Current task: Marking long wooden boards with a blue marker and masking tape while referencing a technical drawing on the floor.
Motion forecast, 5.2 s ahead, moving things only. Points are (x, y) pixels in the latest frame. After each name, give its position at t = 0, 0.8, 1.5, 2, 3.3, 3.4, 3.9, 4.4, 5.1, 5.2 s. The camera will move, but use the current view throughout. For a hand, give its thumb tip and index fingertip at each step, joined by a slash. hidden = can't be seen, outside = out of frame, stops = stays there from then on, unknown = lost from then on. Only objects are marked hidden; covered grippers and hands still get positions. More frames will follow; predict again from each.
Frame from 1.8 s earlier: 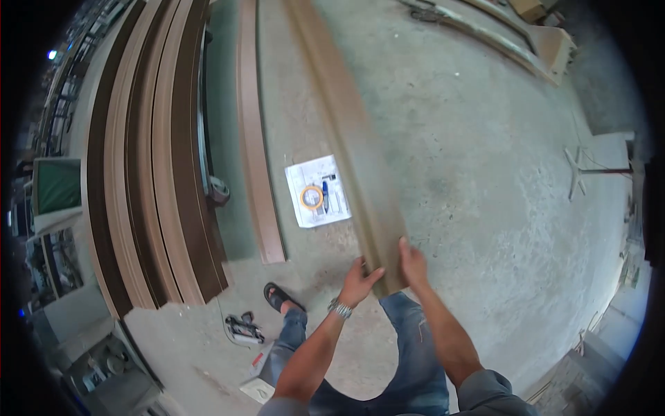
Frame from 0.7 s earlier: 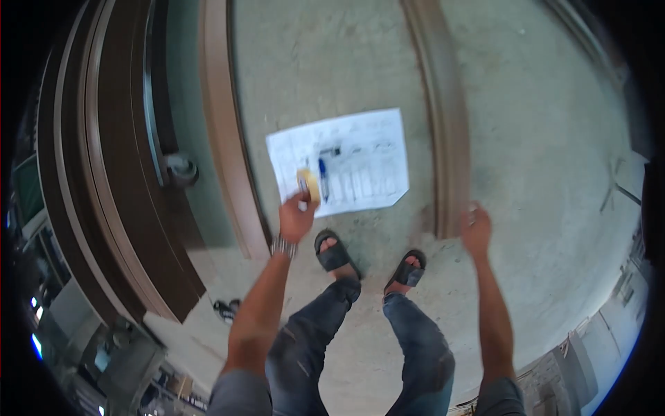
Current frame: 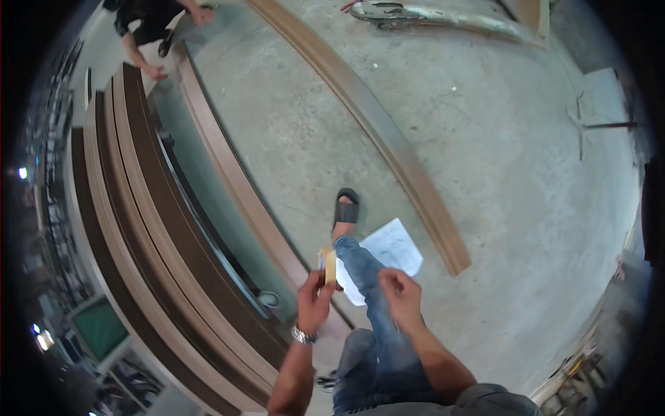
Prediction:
long wooden board: (171, 224) (171, 224) (171, 224) (171, 224) (171, 224) (171, 224) (171, 224) (244, 343) (258, 325) (260, 324)
roll of masking tape: (328, 267) (277, 74) (222, 66) (150, 204) outside outside outside outside outside outside
left hand: (332, 284)/(333, 277) (290, 136)/(292, 136) (261, 133)/(265, 133) (218, 231)/(223, 231) (362, 410)/(367, 409) (370, 410)/(375, 408) (329, 410)/(327, 406) (291, 391)/(294, 390) (339, 391)/(333, 386) (345, 392)/(339, 386)
right hand: (383, 280)/(383, 275) (318, 136)/(320, 134) (299, 126)/(300, 130) (316, 175)/(318, 179) (403, 380)/(401, 371) (409, 384)/(406, 374) (320, 398)/(312, 383) (299, 383)/(304, 373) (347, 382)/(351, 375) (352, 381)/(357, 374)

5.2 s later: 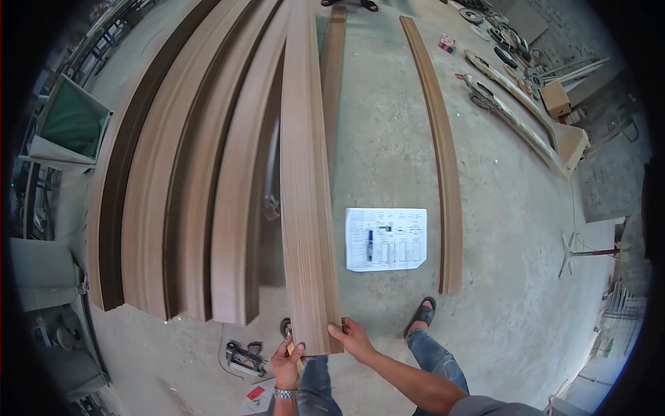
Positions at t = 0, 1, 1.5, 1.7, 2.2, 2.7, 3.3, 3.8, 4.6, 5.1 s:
long wooden board: (306, 166) (445, 215) (443, 231) (446, 231) (423, 131) stops
roll of masking tape: (295, 356) (407, 305) (438, 285) (428, 278) (356, 242) (399, 238) (448, 135) (444, 85) (420, 91) (430, 94)
blue marker: (370, 245) (370, 245) (370, 245) (370, 245) (367, 240) (414, 253) (445, 129) (443, 83) (401, 79) (422, 71)
left hand: (301, 345)/(294, 335) (460, 301)/(452, 303) (443, 291)/(435, 289) (431, 286)/(425, 282) (368, 247)/(361, 243) (406, 263)/(406, 256) (435, 151)/(439, 146) (434, 94)/(433, 92) (395, 86)/(400, 81) (424, 101)/(425, 98)
right hand: (330, 324)/(334, 323) (473, 282)/(468, 286) (464, 273)/(459, 280) (464, 274)/(462, 280) (441, 289)/(442, 280) (426, 247)/(427, 239) (440, 157)/(441, 157) (441, 104)/(442, 106) (412, 104)/(414, 105) (430, 113)/(429, 115)

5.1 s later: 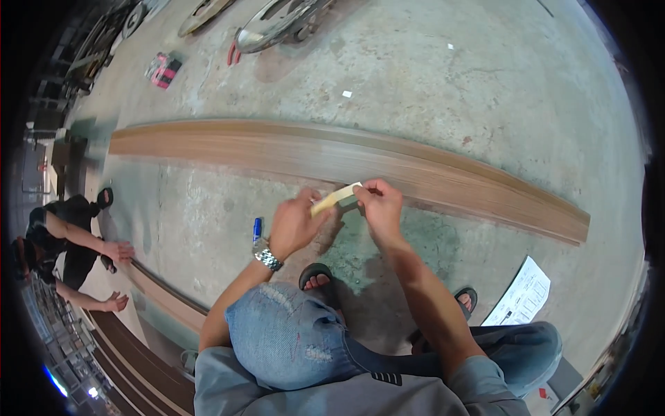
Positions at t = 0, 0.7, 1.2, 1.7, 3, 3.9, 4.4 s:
roll of masking tape: (324, 204) (294, 151) (296, 149) (248, 145) (213, 292) stops
blue marker: (257, 233) (257, 233) (257, 233) (257, 233) (247, 202) (355, 172) (354, 173)
strip of masking tape: (348, 191) (352, 163) hidden hidden (344, 163) stops
left hand: (331, 209)/(319, 199) (330, 157)/(326, 153) (330, 157)/(322, 160) (253, 142)/(238, 155) (264, 221)/(258, 213) (272, 142)/(269, 138) (273, 141)/(270, 138)
right hand: (355, 189)/(358, 190) (367, 168)/(379, 165) (329, 184)/(336, 157) (324, 191)/(330, 158) (314, 197)/(316, 197) (347, 168)/(355, 164) (345, 170)/(351, 167)

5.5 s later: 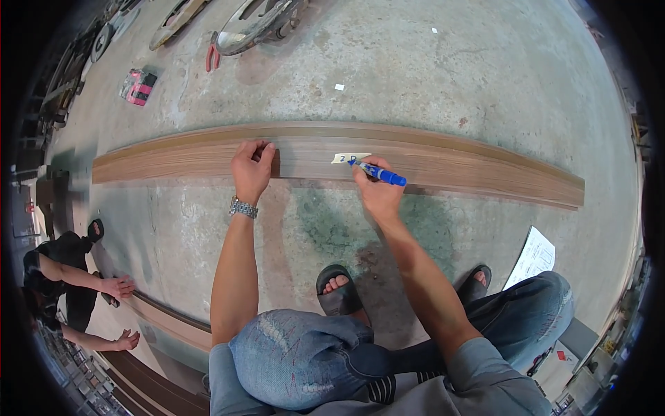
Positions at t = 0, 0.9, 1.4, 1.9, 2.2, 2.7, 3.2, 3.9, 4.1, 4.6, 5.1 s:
roll of masking tape: (229, 312) (229, 312) (229, 312) (229, 312) (229, 312) (246, 319) outside outside outside (319, 398) (341, 377)
blue marker: (378, 173) (389, 170) (393, 172) (391, 128) (387, 224) (378, 219) (384, 215) (384, 215) (384, 215) hidden hidden
right hand: (357, 167)/(363, 163) (367, 163)/(375, 159) (370, 163)/(376, 161) (374, 135)/(382, 133) (402, 238)/(410, 224) (390, 229)/(395, 211) outside outside (285, 409)/(284, 407) (310, 381)/(311, 376) (324, 356)/(315, 356)

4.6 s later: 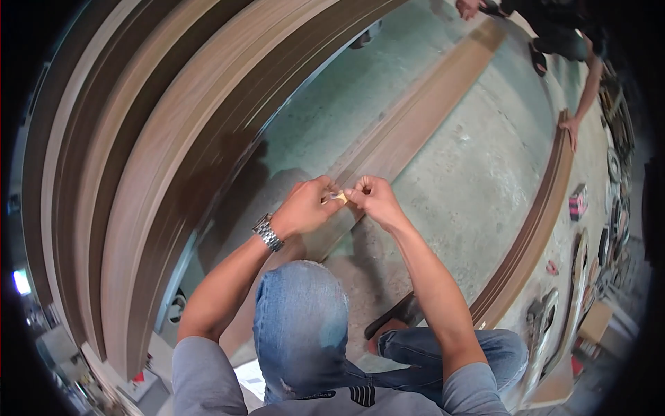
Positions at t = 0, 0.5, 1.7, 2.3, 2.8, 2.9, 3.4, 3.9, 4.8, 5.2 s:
roll of masking tape: (328, 198) (326, 228) (263, 241) (232, 228) (224, 227) (236, 228) (236, 231) (237, 232) (240, 237) (241, 277)
blue marker: hidden hidden hidden hidden (440, 319) (466, 304) (378, 205) (369, 215) (397, 199) (380, 206)
short piece of masking tape: hidden (338, 217) (349, 205) (344, 209) stops
left hand: (337, 201)/(328, 197) (340, 229)/(329, 239) (276, 245)/(273, 255) (244, 238)/(235, 227) (253, 244)/(242, 230) (255, 241)/(243, 229) (257, 244)/(244, 229) (258, 244)/(245, 230) (256, 246)/(247, 238) (271, 282)/(248, 273)
right hand: (345, 190)/(354, 198) (344, 208)/(353, 201) (344, 214)/(361, 203) (458, 219)/(467, 218) (434, 326)/(441, 330) (449, 300)/(453, 302) (359, 209)/(361, 203) (355, 215)/(358, 209) (376, 202)/(380, 196) (361, 211)/(364, 204)

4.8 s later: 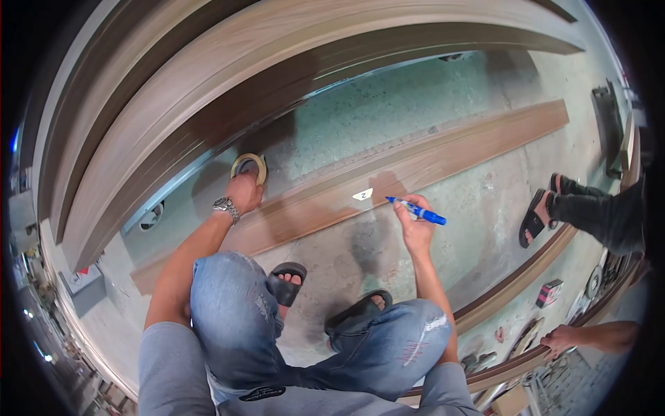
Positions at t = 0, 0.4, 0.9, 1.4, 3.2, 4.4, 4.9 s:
roll of masking tape: (248, 171) (231, 210) stops
blue marker: (417, 210) (396, 207) (391, 211) (389, 212) (397, 208) stops
left hand: (260, 186)/(254, 174) (258, 227)/(240, 209) stops
right hand: (397, 203)/(402, 199) (376, 203)/(381, 198) (371, 206)/(376, 201) (370, 205)/(376, 201) (377, 197)/(384, 195) stops

